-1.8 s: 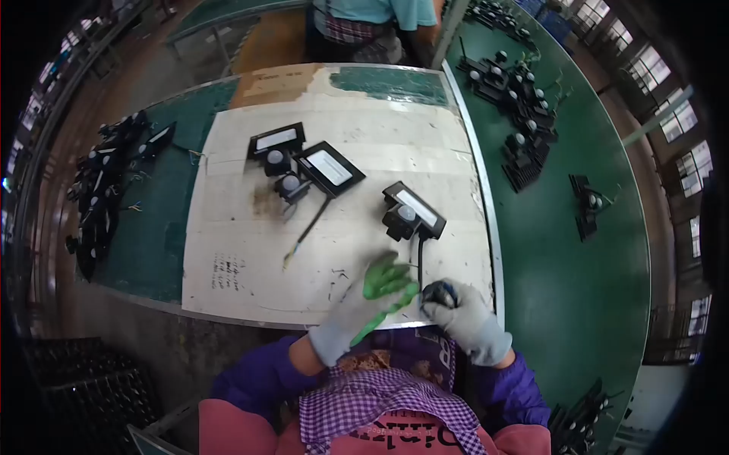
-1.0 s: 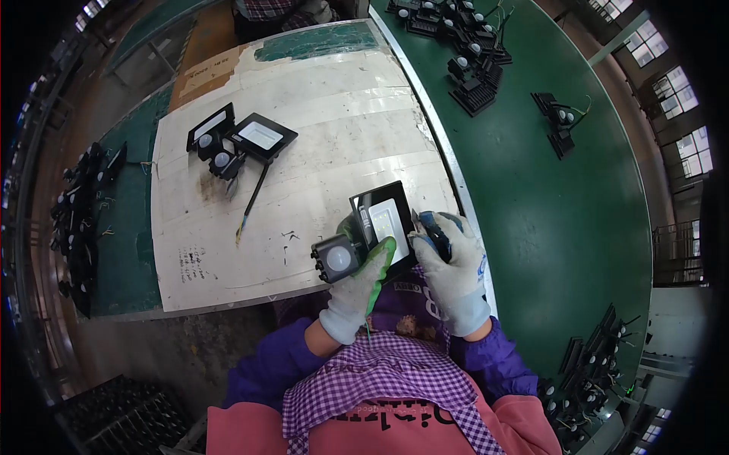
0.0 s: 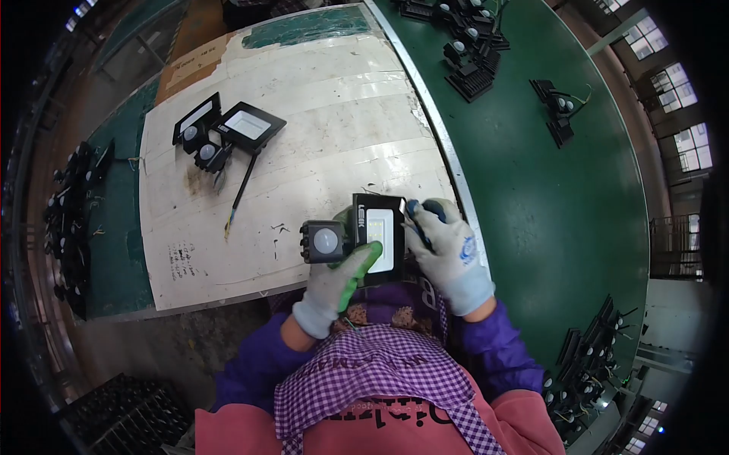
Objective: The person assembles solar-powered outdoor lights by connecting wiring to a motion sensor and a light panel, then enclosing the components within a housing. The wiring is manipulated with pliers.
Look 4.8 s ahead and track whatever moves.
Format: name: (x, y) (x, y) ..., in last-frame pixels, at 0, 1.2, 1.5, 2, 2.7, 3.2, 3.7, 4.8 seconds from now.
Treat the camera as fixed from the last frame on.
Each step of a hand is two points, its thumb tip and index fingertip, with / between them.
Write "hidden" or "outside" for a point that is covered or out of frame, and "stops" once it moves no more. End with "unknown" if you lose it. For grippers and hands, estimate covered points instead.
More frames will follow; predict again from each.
black floodlight with motion sensor: (364, 237) (358, 237) (361, 242) (370, 230) (411, 205) (416, 209) stops
small hand blade tool: (419, 229) (430, 203) (432, 195) (420, 167) (463, 161) (460, 161) (457, 225) (421, 206)
left hand: (374, 252)/(374, 227) (349, 272)/(370, 246) (341, 261)/(368, 246) (383, 241)/(380, 220) (414, 232)/(408, 161) (421, 237)/(409, 162) (426, 236)/(401, 160) (430, 243)/(396, 161)
right hand: (410, 228)/(412, 207) (410, 213)/(401, 203) (407, 209)/(403, 209) (387, 171)/(385, 174) (448, 160)/(435, 163) (452, 172)/(445, 155) (450, 232)/(450, 218) (436, 217)/(431, 212)

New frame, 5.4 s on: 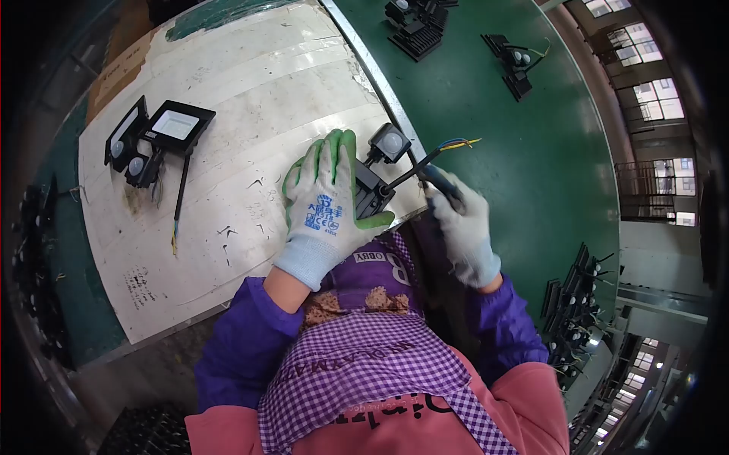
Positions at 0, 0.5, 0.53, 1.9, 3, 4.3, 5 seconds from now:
black floodlight with motion sensor: (369, 185) (363, 181) (357, 179) (346, 166) (347, 163) (469, 32) (469, 32)
black floodlight with motion sensor: (170, 134) (170, 134) (170, 134) (170, 134) (170, 134) (174, 131) (253, 204)
small hand blade tool: (444, 191) (398, 186) (399, 186) (478, 141) (464, 110) hidden (315, 191)
left hand: (387, 214)/(342, 134) (382, 217)/(355, 138) (383, 207)/(357, 136) (413, 209)/(415, 173) (421, 194)/(412, 155) (230, 222)/(240, 203) (260, 239)/(236, 207)
right hand: (428, 195)/(424, 178) (379, 194)/(375, 178) (380, 195)/(375, 179) (447, 150)/(444, 162) (435, 120)/(426, 137) (154, 196)/(142, 166) (285, 219)/(293, 168)

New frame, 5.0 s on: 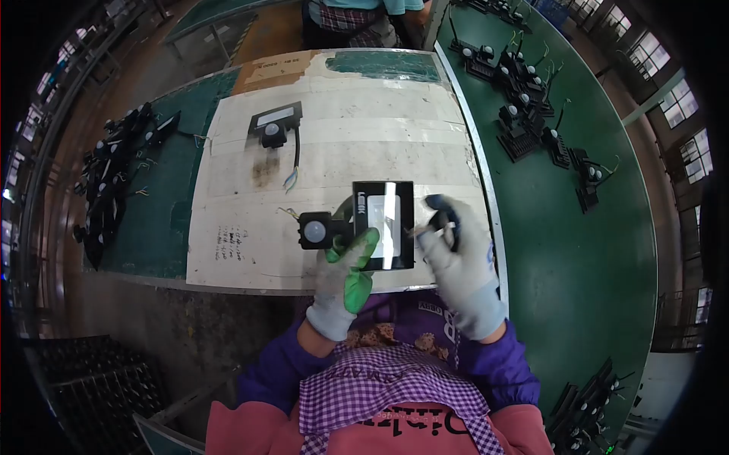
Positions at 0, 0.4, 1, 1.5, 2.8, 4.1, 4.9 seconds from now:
black floodlight with motion sensor: (369, 226) (385, 232) (388, 231) (403, 239) (412, 238) (415, 247) (412, 239)
small hand blade tool: (441, 225) (446, 241) (436, 245) (447, 230) (460, 234) (476, 237) (483, 224)
left hand: (372, 251)/(366, 219) (395, 249)/(373, 215) (402, 249)/(370, 211) (415, 257)/(395, 222) (418, 257)/(407, 231) (407, 263)/(416, 240) (393, 233)/(413, 222)
right hand: (419, 234)/(429, 207) (437, 243)/(445, 218) (428, 247)/(438, 220) (438, 227)/(448, 204) (450, 230)/(459, 212) (464, 244)/(456, 237) (465, 220)/(461, 227)

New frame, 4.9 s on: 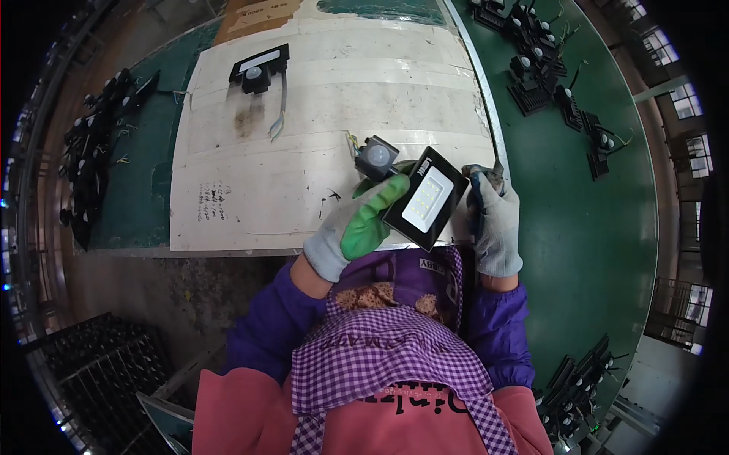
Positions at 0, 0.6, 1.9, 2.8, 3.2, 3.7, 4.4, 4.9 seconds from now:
black floodlight with motion sensor: (415, 191) (416, 198) (463, 201) (453, 202) (452, 207) (458, 197) (441, 177) (441, 179)
small hand blade tool: (496, 179) (485, 184) (506, 161) (496, 207) (470, 189) (553, 222) (548, 179) (557, 173)
left hand: (393, 183)/(416, 172) (395, 176)/(417, 167) (460, 229)/(465, 167) (458, 240)/(442, 169) (457, 240)/(445, 167) (467, 223)/(458, 164) (505, 202)/(516, 188) (505, 216)/(513, 186)
right hand: (475, 172)/(469, 180) (463, 182)/(456, 175) (497, 162)/(508, 165) (500, 208)/(496, 195) (481, 212)/(478, 202) (537, 207)/(537, 195) (524, 167)/(514, 170) (536, 174)/(534, 194)

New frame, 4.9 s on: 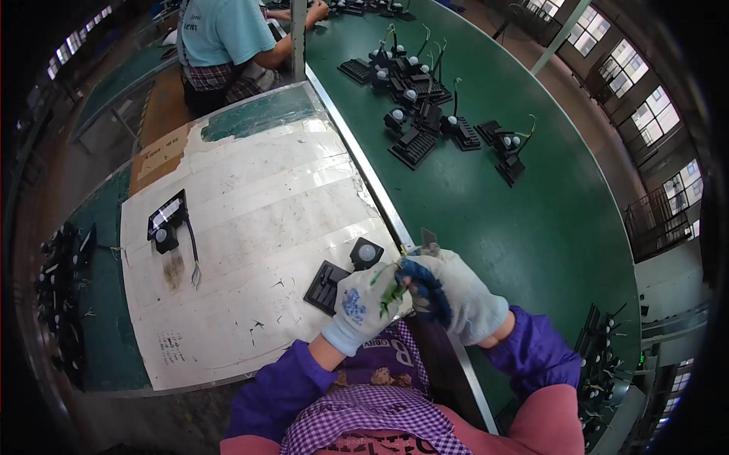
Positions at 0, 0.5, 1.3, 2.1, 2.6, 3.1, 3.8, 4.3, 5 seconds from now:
black floodlight with motion sensor: (336, 282) (337, 282) (329, 218) (332, 85) stops
black floodlight with motion sensor: (166, 221) (166, 221) (166, 221) (177, 226) (284, 273) (294, 310) (300, 314) (297, 324) (295, 323)
small hand blade tool: (428, 243) (421, 244) hidden (280, 209) (332, 246) (357, 293) (324, 307) (345, 312) (314, 303)
left hand: (404, 293)/(401, 264) (391, 285)/(392, 253) (341, 243)/(308, 204) (199, 251)/(180, 226) (283, 336)/(233, 280) (314, 337)/(307, 308) (321, 333)/(319, 314) (288, 341)/(316, 329) (295, 335)/(314, 328)
right hand: (407, 255)/(410, 275) (395, 259)/(392, 276) (339, 120)/(343, 134) (266, 219)/(269, 230) (316, 248)/(302, 261) (348, 299)/(347, 275) (311, 307)/(312, 285) (339, 312)/(330, 296) (307, 307)/(302, 291)

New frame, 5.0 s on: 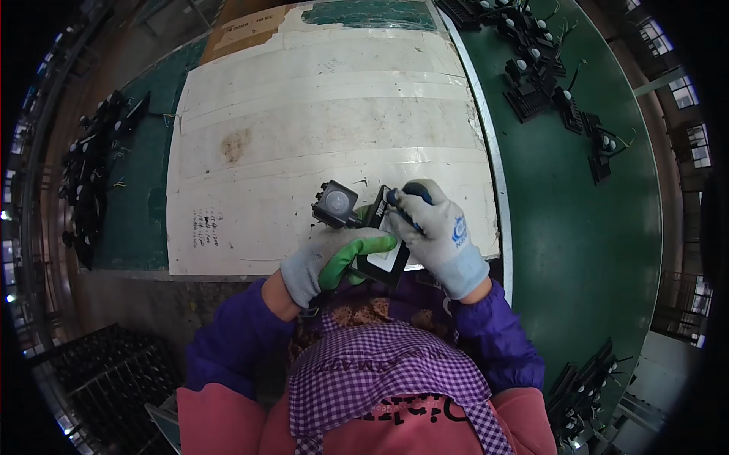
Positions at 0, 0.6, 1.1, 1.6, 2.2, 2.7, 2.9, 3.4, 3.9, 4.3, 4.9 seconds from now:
black floodlight with motion sensor: (374, 231) (371, 239) (370, 250) (376, 240) (381, 248) (386, 257) (387, 262) (379, 238) (384, 232) (378, 236) (387, 249)
small hand blade tool: (404, 215) (443, 199) (461, 198) (454, 211) (461, 198) (477, 212) (481, 209) (429, 209) (415, 212) (418, 219) (413, 232)
left hand: (373, 245)/(393, 243) (380, 249)/(394, 247) (382, 267)/(384, 231) (390, 251)/(394, 231) (404, 268)/(396, 208) (401, 281)/(397, 222) (400, 283)/(400, 231) (396, 258)/(395, 230) (392, 278)/(400, 248) (390, 264)/(401, 235) (405, 252)/(391, 205)
right hand: (394, 217)/(396, 197) (423, 209)/(419, 205) (428, 209)/(422, 204) (454, 207)/(446, 194) (431, 204)/(419, 193) (440, 224)/(433, 208) (440, 222)/(432, 208) (433, 213)/(430, 200) (414, 215)/(419, 196) (407, 218)/(409, 196) (404, 220)/(414, 197)

